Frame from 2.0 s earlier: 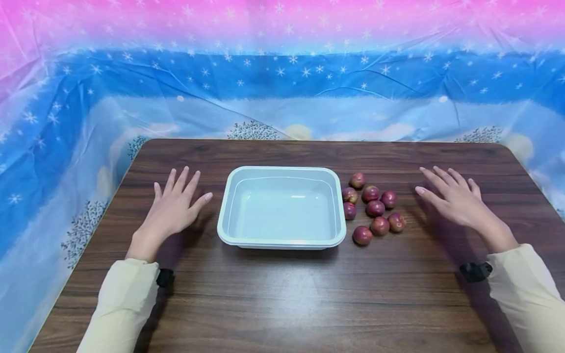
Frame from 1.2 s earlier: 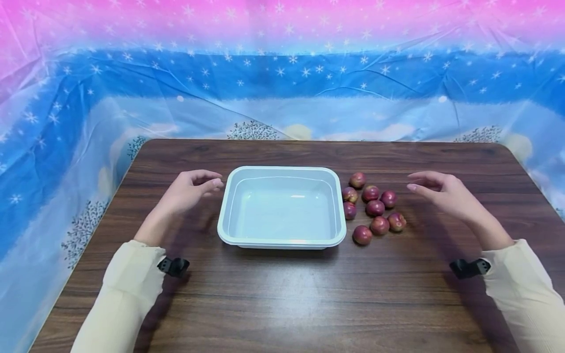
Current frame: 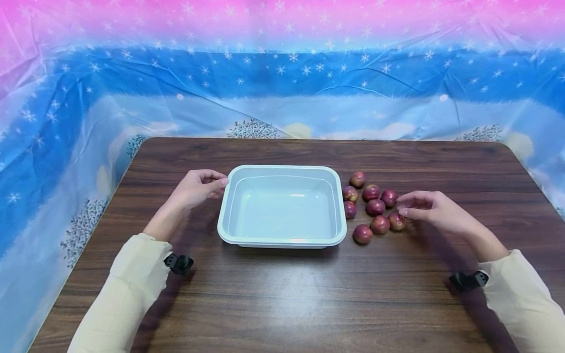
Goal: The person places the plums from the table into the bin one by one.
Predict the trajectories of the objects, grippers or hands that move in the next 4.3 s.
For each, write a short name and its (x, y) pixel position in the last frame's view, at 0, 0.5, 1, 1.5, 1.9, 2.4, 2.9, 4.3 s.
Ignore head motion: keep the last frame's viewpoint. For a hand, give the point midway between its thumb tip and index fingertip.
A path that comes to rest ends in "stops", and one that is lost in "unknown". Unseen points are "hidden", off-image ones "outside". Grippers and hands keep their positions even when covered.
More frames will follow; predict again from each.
red plum: (397, 222) (397, 221) (398, 218) (396, 199) (384, 182) (363, 170) (341, 168) (323, 234)
right hand: (387, 205) (385, 212) (386, 208) (386, 189) (374, 173) (353, 163) (331, 162) (321, 175)

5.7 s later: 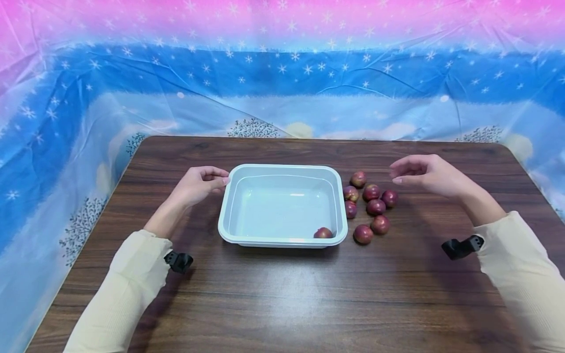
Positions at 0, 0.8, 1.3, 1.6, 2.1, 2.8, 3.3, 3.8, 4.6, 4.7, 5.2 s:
red plum: (388, 199) (388, 199) (388, 199) (388, 198) (389, 198) (392, 184) (384, 167) (373, 159) (341, 170) (338, 172) (329, 182)
right hand: (380, 175) (382, 190) (379, 192) (379, 193) (379, 193) (382, 179) (376, 162) (365, 155) (336, 165) (333, 167) (323, 176)

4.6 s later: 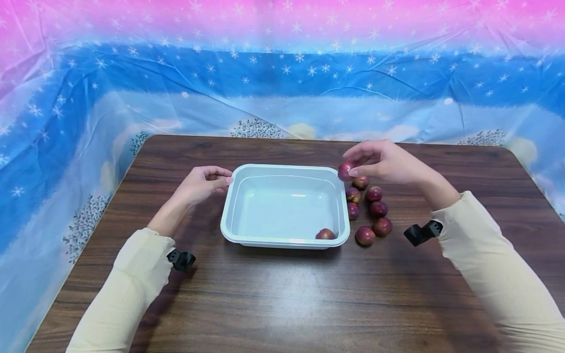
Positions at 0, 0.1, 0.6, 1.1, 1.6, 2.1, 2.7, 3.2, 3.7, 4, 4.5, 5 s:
red plum: (346, 172) (343, 174) (334, 183) (332, 185) (294, 211) stops
right hand: (339, 166) (336, 169) (326, 177) (325, 179) (330, 178) (344, 177) (364, 182) (374, 193) (378, 206) (380, 212) (377, 215) (374, 217)

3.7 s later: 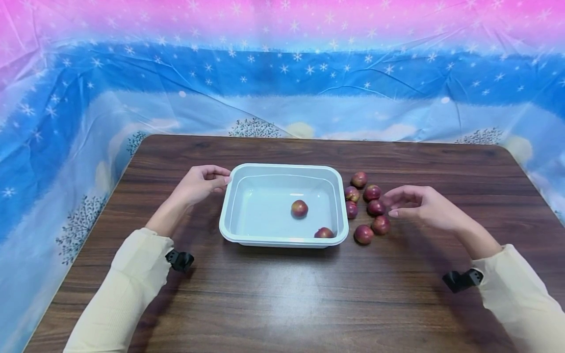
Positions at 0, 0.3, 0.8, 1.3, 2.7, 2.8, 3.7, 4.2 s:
red plum: (380, 225) (380, 225) (380, 225) (380, 224) (384, 225) (385, 224) (387, 203) (384, 189)
right hand: (377, 205) (378, 210) (375, 214) (372, 216) (375, 215) (376, 215) (379, 195) (377, 181)

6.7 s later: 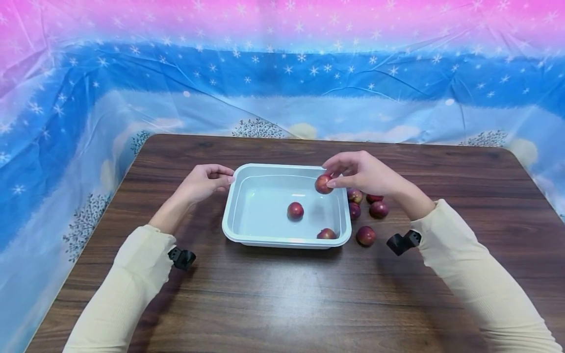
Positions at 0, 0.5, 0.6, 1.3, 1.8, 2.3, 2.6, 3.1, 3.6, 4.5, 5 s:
red plum: (324, 184) (325, 209) stops
right hand: (320, 176) (323, 176) (324, 176) (337, 175) (353, 175) (367, 179) (373, 185) (375, 192) (375, 198) (373, 202) (371, 202)

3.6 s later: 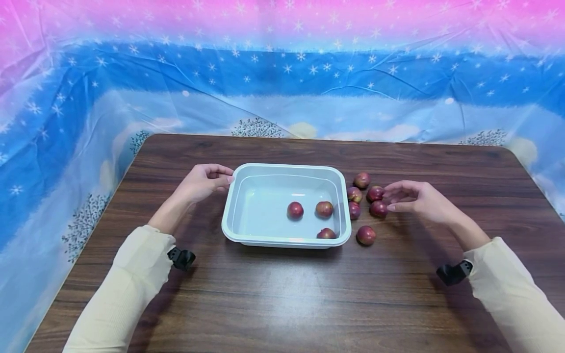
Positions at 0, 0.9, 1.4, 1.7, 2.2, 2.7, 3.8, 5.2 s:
dark red plum: (378, 209) (378, 209) (378, 208) (379, 208) (381, 208) (384, 205) (386, 182) (333, 168)
right hand: (375, 197) (373, 201) (371, 201) (371, 201) (373, 201) (376, 198) (377, 176) (327, 162)

